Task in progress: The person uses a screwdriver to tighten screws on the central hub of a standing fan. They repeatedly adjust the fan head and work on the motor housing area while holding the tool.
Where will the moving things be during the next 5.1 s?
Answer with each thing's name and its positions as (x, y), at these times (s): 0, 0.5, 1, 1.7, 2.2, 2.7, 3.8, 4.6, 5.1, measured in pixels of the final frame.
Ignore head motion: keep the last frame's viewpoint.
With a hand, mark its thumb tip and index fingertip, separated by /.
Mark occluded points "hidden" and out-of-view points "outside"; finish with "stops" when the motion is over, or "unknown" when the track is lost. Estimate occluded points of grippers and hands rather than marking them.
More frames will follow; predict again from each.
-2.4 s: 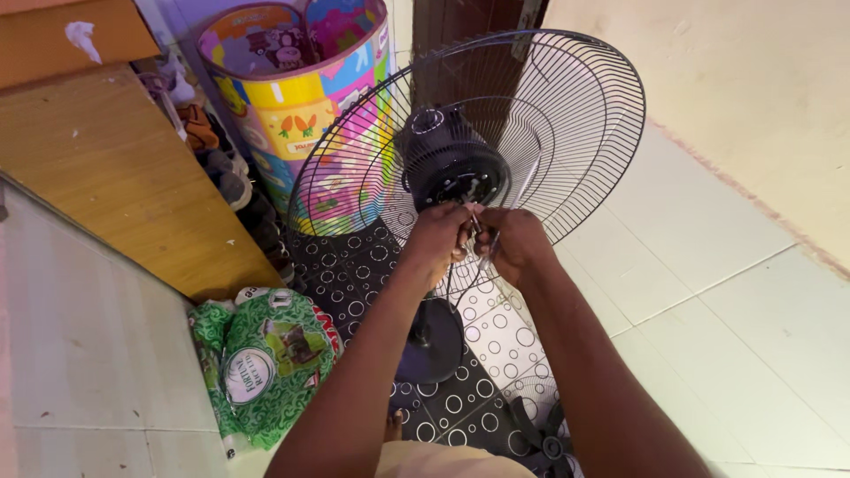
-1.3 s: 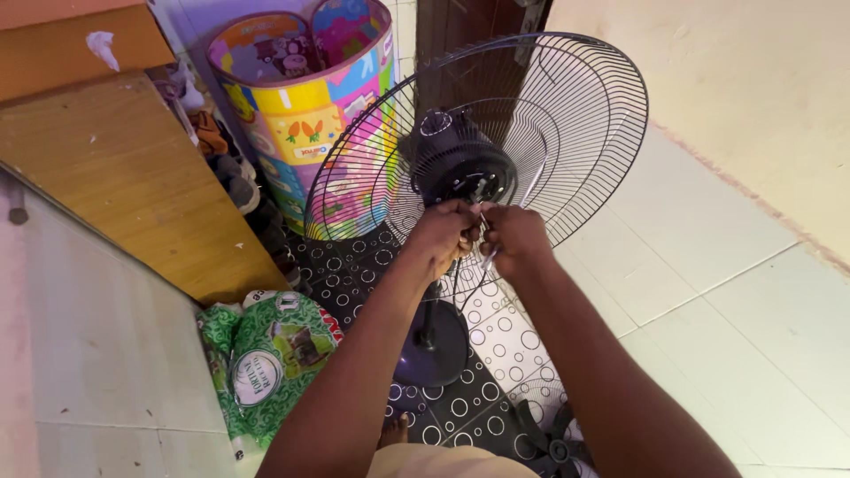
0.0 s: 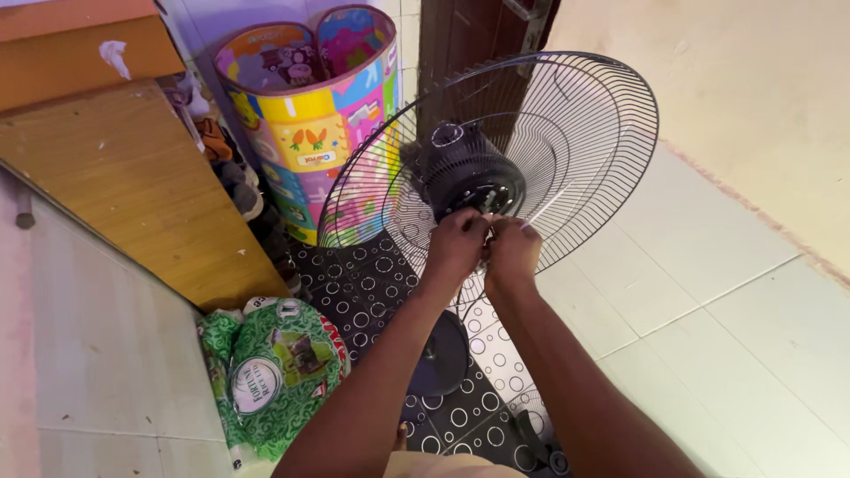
screwdriver with clear handle: (526, 224) (523, 228) (534, 255) (525, 240) (517, 228) (520, 247) (517, 229) (519, 243) (522, 278)
left hand: (487, 216)/(490, 230) (480, 218)/(490, 243) (452, 247)/(459, 271) (476, 220)/(477, 252) (484, 219)/(484, 233) (458, 224)/(469, 251) (482, 219)/(483, 234) (465, 226)/(470, 248) (466, 265)/(473, 270)
right hand: (497, 222)/(491, 217) (497, 225)/(490, 237) (508, 247)/(500, 251) (512, 231)/(502, 238) (499, 214)/(495, 224) (512, 237)/(506, 245) (499, 217)/(494, 228) (507, 233)/(501, 238) (520, 300)/(512, 282)

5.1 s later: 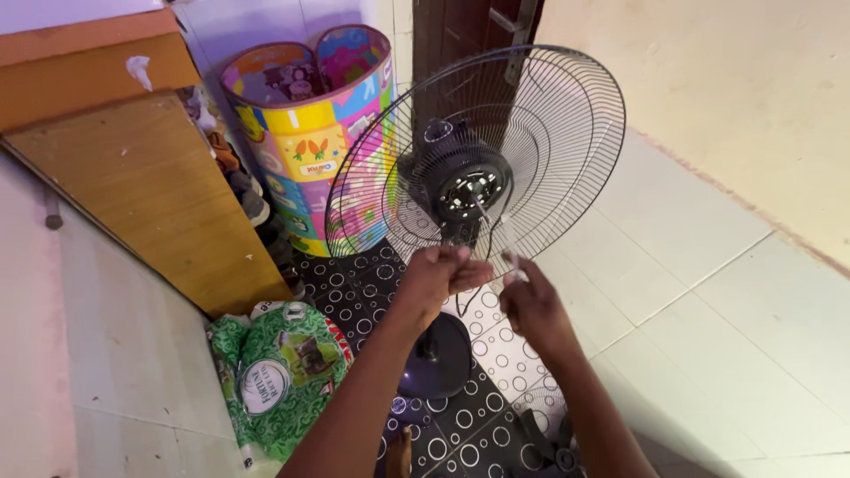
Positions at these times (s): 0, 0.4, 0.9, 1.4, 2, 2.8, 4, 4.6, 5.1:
screwdriver with clear handle: (513, 258) (508, 273) (513, 272) (517, 271) (526, 252) (514, 226) (514, 233) (549, 209) (511, 177)
left hand: (461, 249)/(467, 254) (473, 227)/(487, 219) (475, 223)/(484, 224) (475, 225)/(482, 229) (492, 195)/(499, 205) (482, 181)/(494, 184) (478, 179)/(487, 187) (492, 186)/(503, 192) (490, 204)/(500, 210)
right hand: (511, 277)/(504, 263) (519, 295)/(510, 286) (524, 296)/(518, 279) (530, 298)/(526, 272) (533, 272)/(526, 247) (521, 244)/(513, 223) (522, 245)/(512, 225) (534, 224)/(532, 219) (504, 210)/(507, 202)

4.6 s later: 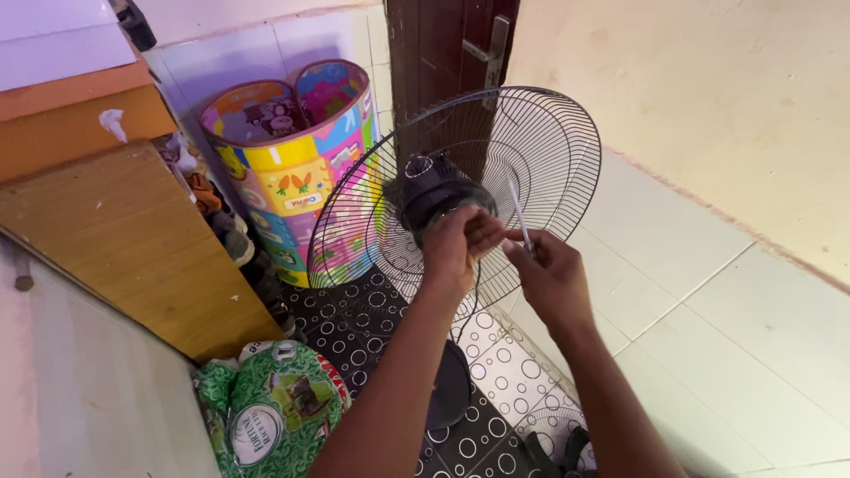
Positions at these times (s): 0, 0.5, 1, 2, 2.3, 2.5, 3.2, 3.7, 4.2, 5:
screwdriver with clear handle: (523, 228) (485, 200) (479, 197) (499, 243) stops
left hand: (468, 209)/(479, 214) (467, 226)/(477, 232) (464, 215)/(467, 219) (458, 203)/(467, 205) (458, 202)/(468, 205) (458, 202)/(467, 205) (453, 204)/(461, 205) (454, 206)/(458, 206) (453, 208)/(457, 205) (461, 202)/(468, 202)
right hand: (510, 244)/(508, 239) (480, 232)/(483, 224) (480, 223)/(484, 212) (509, 257)/(506, 245) (509, 256)/(505, 246) (509, 253)/(502, 247) (506, 251)/(498, 246) (503, 248)/(496, 244) (505, 243)/(498, 242) (506, 258)/(507, 246)

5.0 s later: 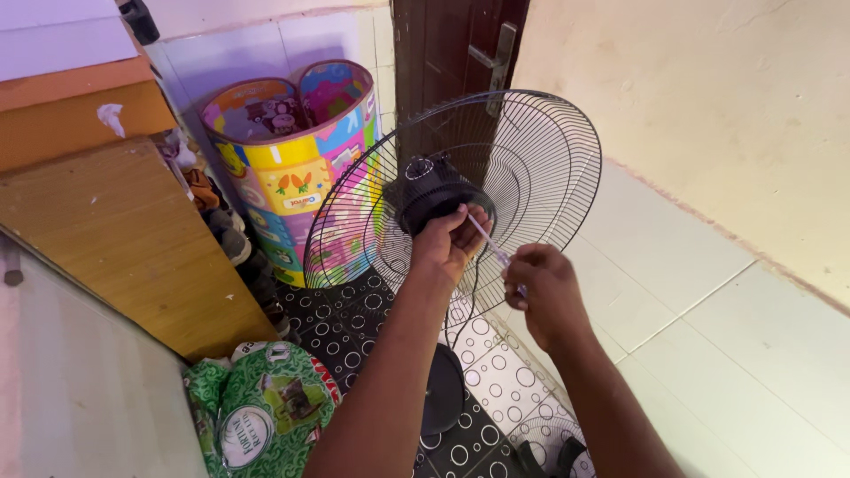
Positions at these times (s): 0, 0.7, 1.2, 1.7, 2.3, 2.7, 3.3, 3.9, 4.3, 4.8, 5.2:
black standing fan: (449, 208) (447, 208) (449, 209) (448, 209) (458, 218) (458, 218) (454, 229) stops
left hand: (463, 209)/(471, 209) (455, 210)/(465, 208) (464, 213)/(471, 211) (459, 214)/(463, 212) (442, 219)/(449, 214) (325, 78)/(347, 89) (425, 175)/(426, 172) (434, 194)/(425, 156) (434, 202)/(426, 158) stops
right hand: (507, 267)/(509, 255) (521, 255)/(527, 241) (526, 255)/(510, 256) (511, 270)/(507, 263) (524, 268)/(519, 260) (523, 270)/(525, 263) (524, 266)/(528, 260) (519, 264)/(515, 256) (518, 267)/(520, 248) (522, 265)/(525, 261) (515, 271)/(530, 265)

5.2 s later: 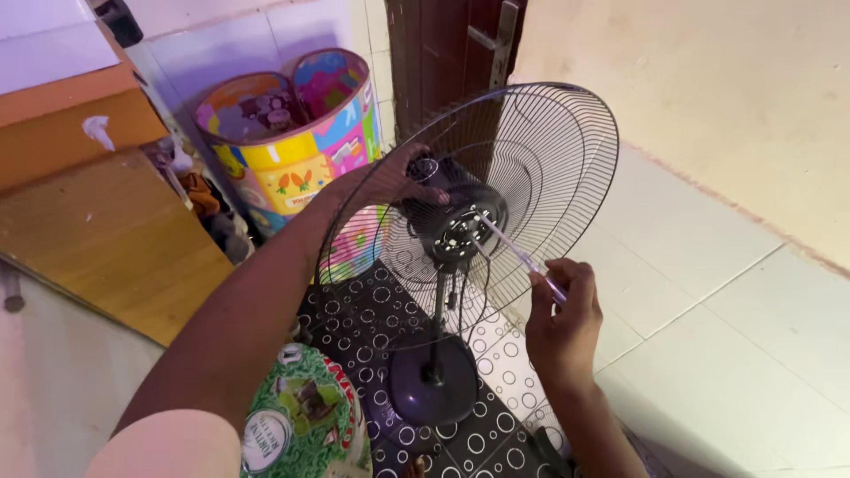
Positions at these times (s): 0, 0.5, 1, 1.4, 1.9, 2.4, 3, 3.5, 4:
left hand: (442, 207)/(427, 157) (440, 208)/(431, 157) (440, 206)/(436, 158) (445, 208)/(434, 155) (445, 207)/(435, 152) (441, 208)/(439, 160) (441, 208)/(444, 164) (439, 205)/(431, 154) (441, 207)/(436, 159)
right hand: (536, 275)/(553, 268) (531, 277)/(532, 255) (531, 269)/(516, 260) (523, 269)/(514, 256) (524, 268)/(528, 256) (524, 281)/(520, 272) (527, 262)/(526, 267) (527, 267)/(518, 270) (525, 268)/(519, 261)

